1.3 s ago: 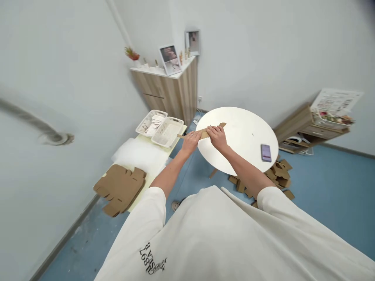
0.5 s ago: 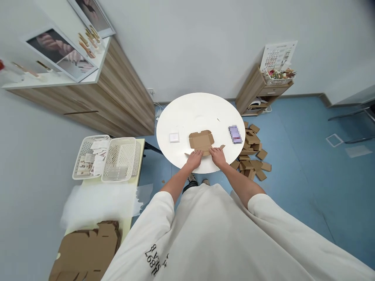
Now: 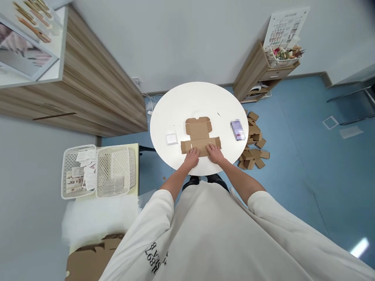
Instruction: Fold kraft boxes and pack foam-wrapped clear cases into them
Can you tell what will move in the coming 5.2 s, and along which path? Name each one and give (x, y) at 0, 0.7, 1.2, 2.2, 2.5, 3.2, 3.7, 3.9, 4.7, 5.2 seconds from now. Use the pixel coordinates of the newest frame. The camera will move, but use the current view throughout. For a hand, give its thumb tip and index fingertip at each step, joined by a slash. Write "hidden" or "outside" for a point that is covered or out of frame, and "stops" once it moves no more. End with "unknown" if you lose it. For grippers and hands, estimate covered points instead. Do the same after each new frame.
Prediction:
left hand: (197, 158)/(200, 150) (200, 152)/(200, 150) (199, 151)/(201, 147) (197, 149)/(201, 143) (195, 150)/(199, 143) (190, 150)/(184, 141) (193, 147)/(192, 145) (195, 147)/(194, 144) (194, 151)/(195, 148) (196, 153)/(193, 138)
right hand: (209, 156)/(207, 146) (209, 150)/(207, 146) (209, 132)/(208, 129) (205, 148)/(203, 137) stops

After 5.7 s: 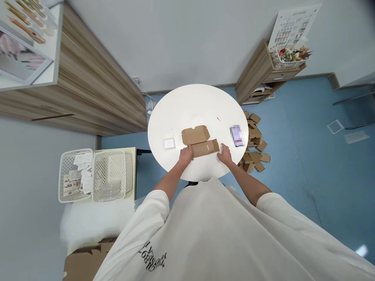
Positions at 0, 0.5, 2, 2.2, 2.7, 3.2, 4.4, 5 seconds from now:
foam-wrapped clear case: (169, 144) (169, 144) (169, 144) (169, 144) (168, 142) (169, 143) hidden (199, 149)
left hand: (194, 159)/(191, 145) (193, 160)/(191, 145) (192, 160)/(191, 145) (192, 160)/(191, 145) (175, 145)/(174, 143) (170, 144)/(163, 144) unknown
right hand: (219, 153)/(222, 143) (209, 151)/(210, 145) (205, 155)/(202, 143) (205, 155)/(202, 142) (206, 154)/(202, 142) (205, 154)/(202, 142) (207, 154)/(203, 141) (207, 149)/(207, 139)

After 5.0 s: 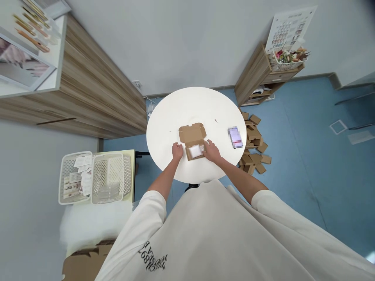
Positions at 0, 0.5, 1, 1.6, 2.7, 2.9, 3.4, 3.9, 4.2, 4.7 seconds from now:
brown kraft mailer box: (194, 142) (194, 142) (194, 141) (195, 145) (195, 156) (196, 156) (197, 156) (196, 155) (197, 153) (196, 149)
right hand: (204, 151)/(204, 141) (205, 134)/(208, 132) (203, 131)/(201, 134) (212, 132)/(204, 135) (206, 157)/(205, 153) (206, 158)/(205, 153) (206, 158)/(205, 152) (204, 162)/(203, 152) (204, 159)/(202, 152) (206, 150)/(205, 143)

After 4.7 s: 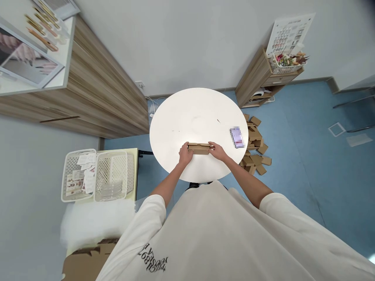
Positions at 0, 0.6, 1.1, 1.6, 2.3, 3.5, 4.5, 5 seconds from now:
brown kraft mailer box: (200, 148) (199, 145) (200, 145) (200, 145) (199, 145) (198, 153) (256, 149) (288, 140)
left hand: (192, 150)/(189, 143) (191, 148)/(189, 141) (191, 147)/(192, 145) (192, 153)/(192, 142) (192, 152)/(189, 141) (192, 164)/(191, 155) (247, 161)/(247, 151) (279, 153)/(278, 140)
right hand: (209, 149)/(208, 142) (211, 147)/(210, 139) (210, 146)/(207, 139) (206, 153)/(207, 141) (205, 148)/(208, 140) (205, 161)/(206, 155) (264, 159)/(263, 155) (290, 156)/(291, 149)

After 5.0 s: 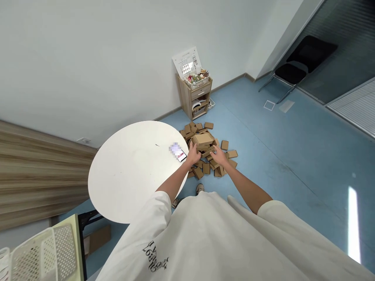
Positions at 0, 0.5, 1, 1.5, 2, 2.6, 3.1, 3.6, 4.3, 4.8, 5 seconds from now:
left hand: (201, 153)/(198, 143) (201, 160)/(198, 151) (194, 165)/(192, 156) (167, 182)/(165, 173) (124, 227)/(122, 217) (91, 261)/(89, 252) outside outside outside outside outside
right hand: (210, 152)/(212, 145) (210, 156)/(209, 152) (202, 161)/(200, 157) (174, 173)/(172, 168) (131, 216)/(130, 210) (96, 246)/(93, 244) (63, 269)/(60, 267) outside outside outside outside

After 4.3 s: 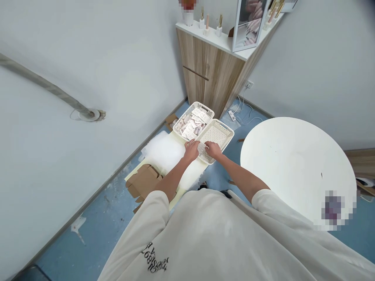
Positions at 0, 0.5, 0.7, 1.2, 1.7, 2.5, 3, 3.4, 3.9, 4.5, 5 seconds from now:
clear plastic case: (202, 148) (201, 146) (201, 146) (212, 146) (260, 162) (287, 191) (288, 190) (291, 187) (288, 187) (292, 187) (292, 187)
left hand: (194, 151)/(201, 143) (193, 152)/(200, 143) (193, 150)/(199, 143) (206, 149)/(212, 143) (254, 165)/(260, 160) (283, 194)/(284, 186) (285, 195)/(283, 191) (286, 192)/(286, 186) (284, 195)/(284, 187) (289, 185)/(287, 182) (289, 184)/(286, 181)
right hand: (207, 148)/(204, 144) (208, 145)/(205, 141) (209, 144)/(206, 142) (218, 144)/(216, 141) (266, 165)/(265, 162) (295, 197)/(293, 187) (294, 197)/(289, 187) (297, 200)/(293, 193) (293, 197)/(290, 190) (300, 193)/(293, 190) (301, 191)/(294, 188)

